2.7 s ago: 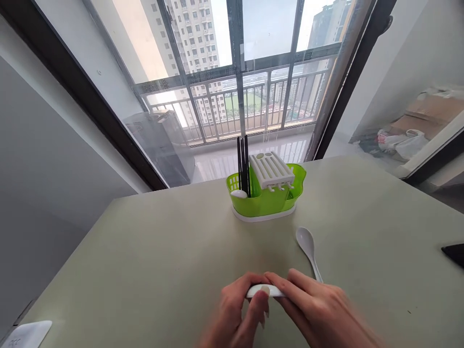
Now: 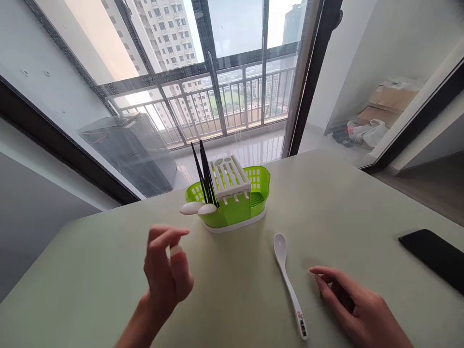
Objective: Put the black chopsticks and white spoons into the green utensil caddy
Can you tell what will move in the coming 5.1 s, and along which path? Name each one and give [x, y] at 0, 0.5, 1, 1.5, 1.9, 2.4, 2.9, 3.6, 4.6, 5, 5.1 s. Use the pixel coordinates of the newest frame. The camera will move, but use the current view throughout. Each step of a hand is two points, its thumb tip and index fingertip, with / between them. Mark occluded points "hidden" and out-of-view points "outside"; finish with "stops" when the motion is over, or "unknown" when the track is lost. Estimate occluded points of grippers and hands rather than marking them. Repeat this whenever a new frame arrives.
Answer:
white spoon: [286, 277] [286, 277] [290, 299] [279, 277] [226, 228] [184, 190] [184, 193] [187, 198] [255, 166] stops
green utensil caddy: [231, 200] [231, 200] [231, 200] [231, 200] [231, 200] [231, 200] [231, 200] [231, 200] [232, 199] [242, 192] [248, 189]
left hand: [184, 245]/[191, 229] [284, 259]/[265, 231] [292, 258]/[287, 250] [283, 268]/[293, 267] unknown

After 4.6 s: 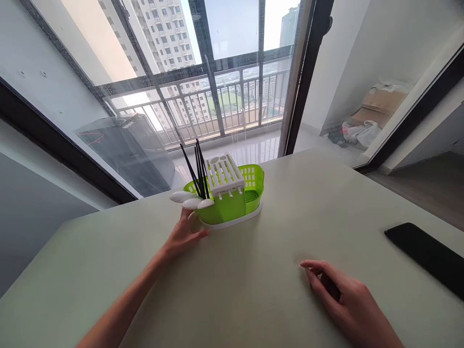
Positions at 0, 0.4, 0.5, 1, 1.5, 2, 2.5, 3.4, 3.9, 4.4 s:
green utensil caddy: [228, 196] [238, 190] [244, 188] [279, 168] [281, 172] stops
left hand: [208, 229]/[200, 204] [225, 218]/[213, 201] [232, 215]/[218, 197] [271, 192]/[250, 178] [271, 197]/[245, 175] [208, 206]/[198, 194] [176, 221]/[170, 208] [178, 237]/[172, 222] [180, 235]/[172, 220] [180, 238]/[176, 221]
right hand: [308, 277]/[301, 270] [308, 278]/[302, 271] [308, 279]/[301, 271] [308, 273]/[301, 269] [308, 271]/[302, 266] [308, 274]/[303, 269] [262, 271]/[252, 245] [238, 246]/[231, 225] [237, 247]/[230, 226] [242, 250]/[230, 227]

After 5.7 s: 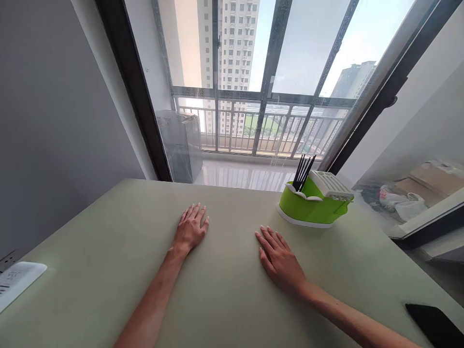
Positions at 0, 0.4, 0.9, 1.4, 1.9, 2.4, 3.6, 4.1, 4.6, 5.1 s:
green utensil caddy: [315, 204] [315, 204] [315, 204] [315, 204] [315, 204] [315, 204] [311, 205] [310, 205] [309, 206] [302, 207]
right hand: [262, 250]/[255, 233] [263, 250]/[255, 234] [263, 252]/[254, 234] [276, 237]/[258, 223] [286, 208]/[272, 191] [310, 199]/[308, 167] [308, 185]/[308, 177] unknown

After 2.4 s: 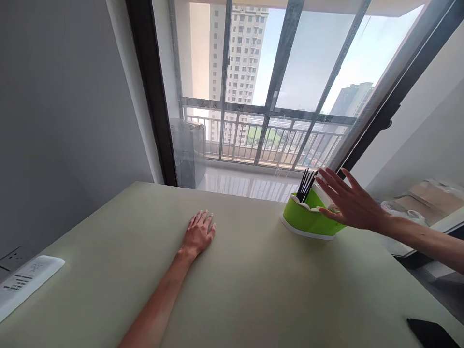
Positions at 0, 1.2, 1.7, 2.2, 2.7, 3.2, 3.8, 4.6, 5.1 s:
green utensil caddy: [316, 216] [316, 215] [315, 216] [313, 216] [307, 217] [296, 217] [280, 221] [263, 228] [264, 228]
right hand: [316, 209]/[314, 179] [312, 196]/[313, 188] unknown

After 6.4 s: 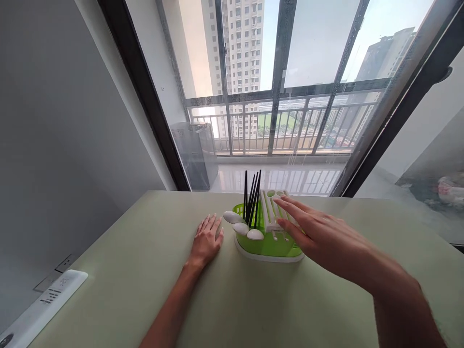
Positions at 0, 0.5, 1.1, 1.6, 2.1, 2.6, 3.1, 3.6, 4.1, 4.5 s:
bundle of black chopsticks: [251, 199] [251, 199] [251, 199] [251, 199] [255, 199] [260, 198] [251, 201] [196, 185] [163, 274] [142, 294]
left hand: [222, 231]/[222, 219] [222, 231]/[222, 220] [222, 234]/[223, 223] [222, 190]/[224, 187] [272, 180]/[262, 180] [271, 179]/[268, 188] [247, 172]/[256, 179] [163, 169]/[167, 158] [159, 228]/[154, 228] [173, 232]/[166, 240]
right hand: [281, 219]/[275, 201] [272, 231]/[270, 204] [271, 233]/[269, 203] [270, 236]/[267, 204] [273, 265]/[261, 216] [283, 281]/[268, 222] [283, 293]/[263, 232] [282, 325]/[256, 250] [281, 284]/[263, 233] [277, 268]/[265, 224]

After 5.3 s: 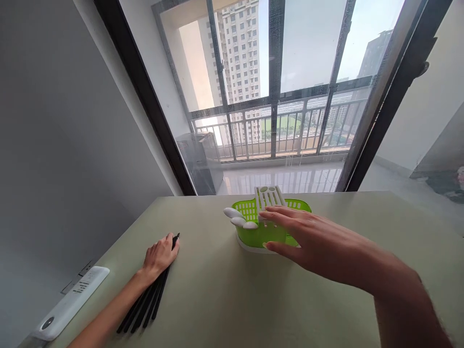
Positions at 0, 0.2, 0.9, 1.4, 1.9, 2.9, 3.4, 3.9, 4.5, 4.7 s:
white spoon: [239, 221] [239, 221] [239, 221] hidden hidden [182, 280] [175, 283] [173, 284] [182, 272] [182, 272]
white spoon: [233, 213] [233, 213] hidden hidden hidden [177, 283] [171, 285] [165, 290] [172, 278] [172, 278]
white spoon: [250, 225] [250, 225] [250, 225] [252, 220] [250, 217] [193, 267] [190, 274] [187, 272] [195, 256] [195, 256]
left hand: [179, 241]/[175, 247] [180, 239]/[176, 242] [256, 235]/[255, 209] [259, 225]/[253, 218] [258, 223]/[246, 221] [202, 243]/[186, 258] [202, 251]/[182, 261] [201, 249]/[193, 255] [249, 238]/[246, 213] [291, 244]/[291, 213]
right hand: [267, 247]/[259, 214] [268, 248]/[260, 215] [267, 247]/[257, 216] [268, 239]/[257, 209] [267, 241]/[259, 211] [266, 244]/[260, 213] [267, 244]/[260, 213] [268, 245]/[262, 213] [277, 226]/[270, 205] [284, 209]/[280, 188]

